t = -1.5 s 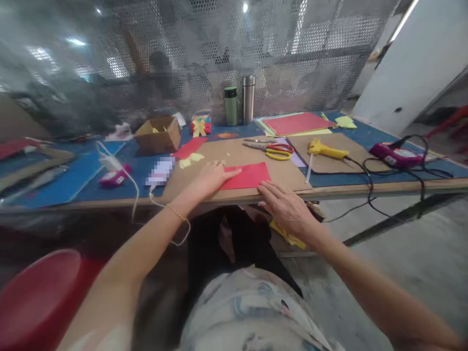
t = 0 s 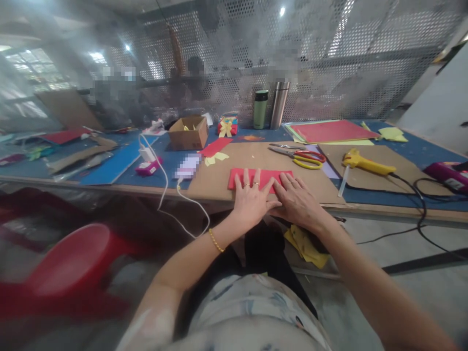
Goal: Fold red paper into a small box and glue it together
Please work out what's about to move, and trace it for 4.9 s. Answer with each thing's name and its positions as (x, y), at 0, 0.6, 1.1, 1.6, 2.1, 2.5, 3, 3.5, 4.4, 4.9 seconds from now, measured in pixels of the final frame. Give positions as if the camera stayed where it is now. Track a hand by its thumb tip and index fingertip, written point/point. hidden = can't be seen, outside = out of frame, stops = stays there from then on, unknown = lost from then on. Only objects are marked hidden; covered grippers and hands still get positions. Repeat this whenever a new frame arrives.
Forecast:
left hand: (279, 202)/(271, 179) (241, 205)/(235, 186) (279, 213)/(271, 185) (273, 215)/(271, 186) (271, 210)/(268, 185) (271, 214)/(270, 187) (254, 204)/(250, 189) (250, 194)/(245, 191) (247, 191)/(245, 192) (250, 192)/(247, 189)
right hand: (265, 209)/(271, 180) (267, 209)/(271, 179) (268, 206)/(270, 178) (297, 204)/(302, 185) (275, 208)/(276, 188) (279, 194)/(275, 189) (278, 196)/(269, 189) unknown

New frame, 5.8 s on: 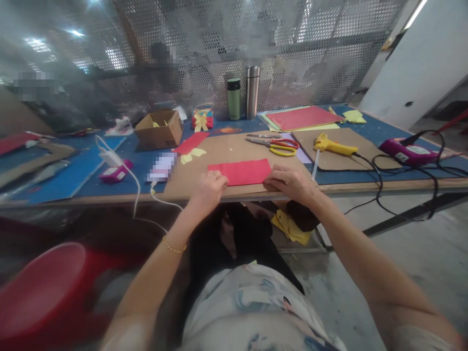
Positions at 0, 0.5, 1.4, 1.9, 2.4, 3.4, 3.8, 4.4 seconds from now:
left hand: (226, 182)/(228, 187) (239, 182)/(239, 186) (240, 179)/(239, 184) (242, 179)/(237, 181) stops
right hand: (265, 178)/(266, 188) (261, 180)/(259, 186) (257, 176)/(262, 181) (260, 176)/(262, 178) (265, 174)/(266, 177) (273, 176)/(267, 176) (274, 180)/(262, 185) (254, 193)/(251, 183)

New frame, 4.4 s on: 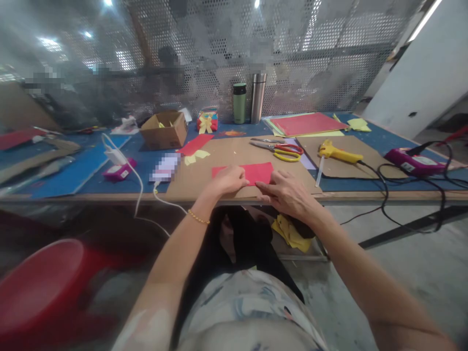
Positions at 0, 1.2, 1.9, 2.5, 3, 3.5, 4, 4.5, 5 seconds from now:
left hand: (245, 183)/(240, 185) (228, 184)/(229, 186) (217, 183)/(220, 186) (215, 184)/(218, 187) (221, 189)/(227, 191) (220, 199)/(227, 183) (224, 199)/(234, 182) (229, 196)/(243, 182) (231, 195)/(244, 182)

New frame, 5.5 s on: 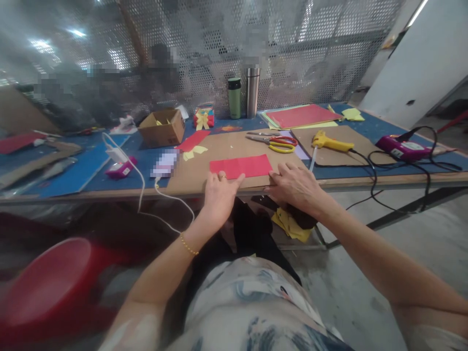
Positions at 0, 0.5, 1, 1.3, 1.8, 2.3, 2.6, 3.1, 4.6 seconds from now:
left hand: (227, 187)/(241, 174) (229, 187)/(241, 174) (225, 192)/(235, 176) (218, 193)/(226, 177) (221, 190)/(223, 179) (224, 190)/(229, 177) (223, 190)/(228, 177) (231, 190)/(246, 175) (230, 194)/(241, 175)
right hand: (267, 188)/(275, 180) (253, 187)/(255, 175) (245, 196)/(242, 176) (245, 196)/(243, 177) (244, 196)/(238, 177) (246, 192)/(247, 180) (262, 187)/(267, 183) (264, 182)/(273, 182) (250, 172)/(253, 176)

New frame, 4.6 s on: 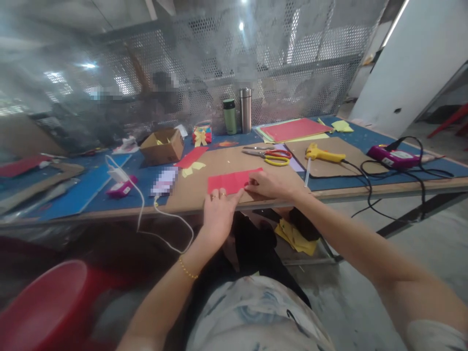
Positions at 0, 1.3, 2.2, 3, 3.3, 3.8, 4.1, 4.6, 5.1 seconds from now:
left hand: (230, 208)/(240, 189) (224, 190)/(220, 192) (244, 211)/(238, 191) (228, 210)/(221, 192) (228, 209)/(221, 192) (227, 209)/(225, 190) (226, 211)/(223, 192) (241, 195)/(229, 195) (244, 186)/(238, 187)

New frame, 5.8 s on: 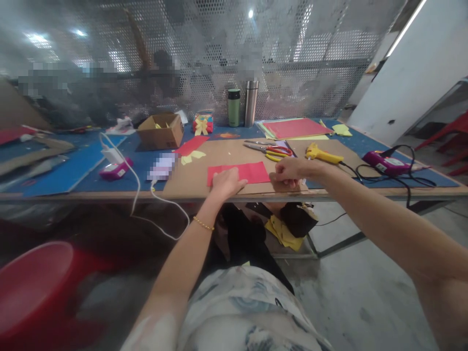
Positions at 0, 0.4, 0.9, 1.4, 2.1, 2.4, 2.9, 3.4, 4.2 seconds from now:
left hand: (244, 181)/(239, 182) (245, 181)/(238, 182) (228, 183)/(225, 184) (206, 182)/(207, 183) (221, 199)/(214, 184) (242, 203)/(232, 176) (253, 205)/(251, 180) (248, 205)/(247, 180) (227, 204)/(218, 180)
right hand: (272, 181)/(280, 180) (249, 184)/(262, 185) (251, 184)/(263, 186) (250, 185)/(263, 185) (250, 184)/(263, 186) (250, 185)/(262, 185) (265, 182)/(275, 184) (247, 196)/(250, 190) (250, 198)/(248, 186)

